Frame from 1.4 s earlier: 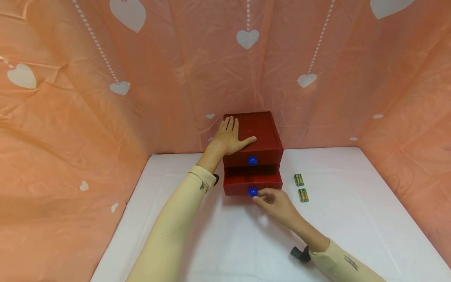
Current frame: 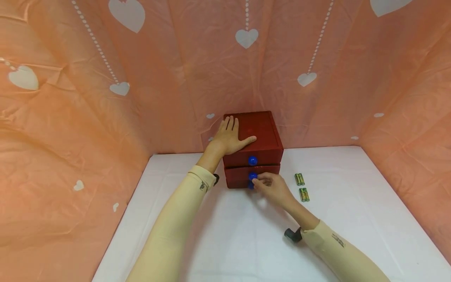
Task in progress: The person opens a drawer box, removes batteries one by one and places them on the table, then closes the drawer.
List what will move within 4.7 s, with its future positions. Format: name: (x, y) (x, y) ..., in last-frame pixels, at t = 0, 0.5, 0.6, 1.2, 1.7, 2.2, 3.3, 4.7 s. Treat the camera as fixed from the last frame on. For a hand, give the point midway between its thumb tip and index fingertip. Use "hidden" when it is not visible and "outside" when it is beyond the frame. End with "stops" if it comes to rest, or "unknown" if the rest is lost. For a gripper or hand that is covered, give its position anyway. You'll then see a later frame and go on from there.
right hand: (251, 182) (251, 180) (251, 180) (252, 181) (252, 190) (250, 192) stops

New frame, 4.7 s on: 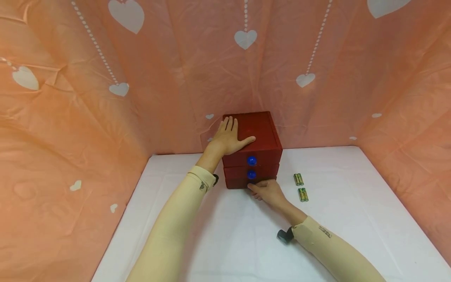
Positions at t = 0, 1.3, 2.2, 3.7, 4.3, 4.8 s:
red drawer with blue knob: (251, 183) (251, 188) (252, 192) (252, 199) (253, 202) (253, 204)
right hand: (247, 190) (248, 196) (248, 204) (250, 218) (250, 223) (250, 229)

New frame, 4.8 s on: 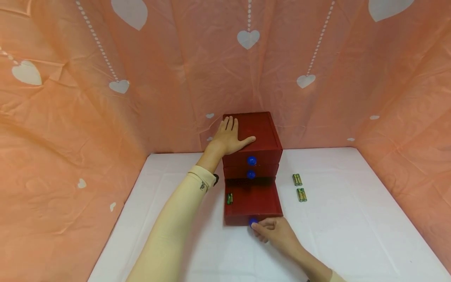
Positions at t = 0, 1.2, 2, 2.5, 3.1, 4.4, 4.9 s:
right hand: (250, 228) (252, 237) (255, 235) (252, 224) (247, 211) (233, 199) (230, 200)

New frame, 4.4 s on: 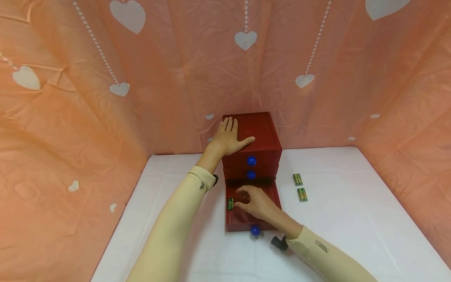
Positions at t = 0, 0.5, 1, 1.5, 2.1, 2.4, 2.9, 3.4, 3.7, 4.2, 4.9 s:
green and yellow battery: (233, 204) (233, 204) (233, 204) (233, 204) (232, 204) (233, 204) (233, 204) (234, 203) (234, 202) (235, 201) (241, 200)

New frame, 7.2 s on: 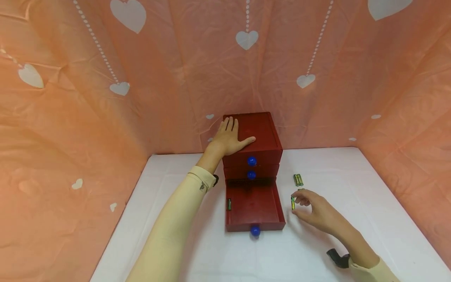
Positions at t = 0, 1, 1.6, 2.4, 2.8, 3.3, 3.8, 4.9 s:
green and yellow battery: (293, 203) (305, 212) stops
right hand: (289, 205) (301, 215) (302, 216) (302, 217) (302, 216) (298, 212) (284, 204) (255, 202)

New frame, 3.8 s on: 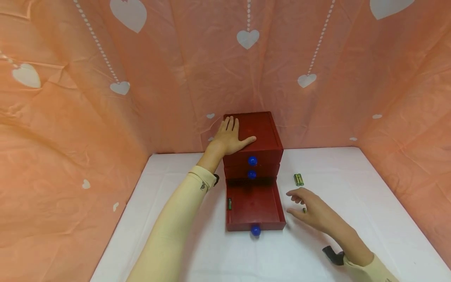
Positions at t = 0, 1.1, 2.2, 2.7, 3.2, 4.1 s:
right hand: (285, 204) (255, 202) (236, 201) (231, 202) stops

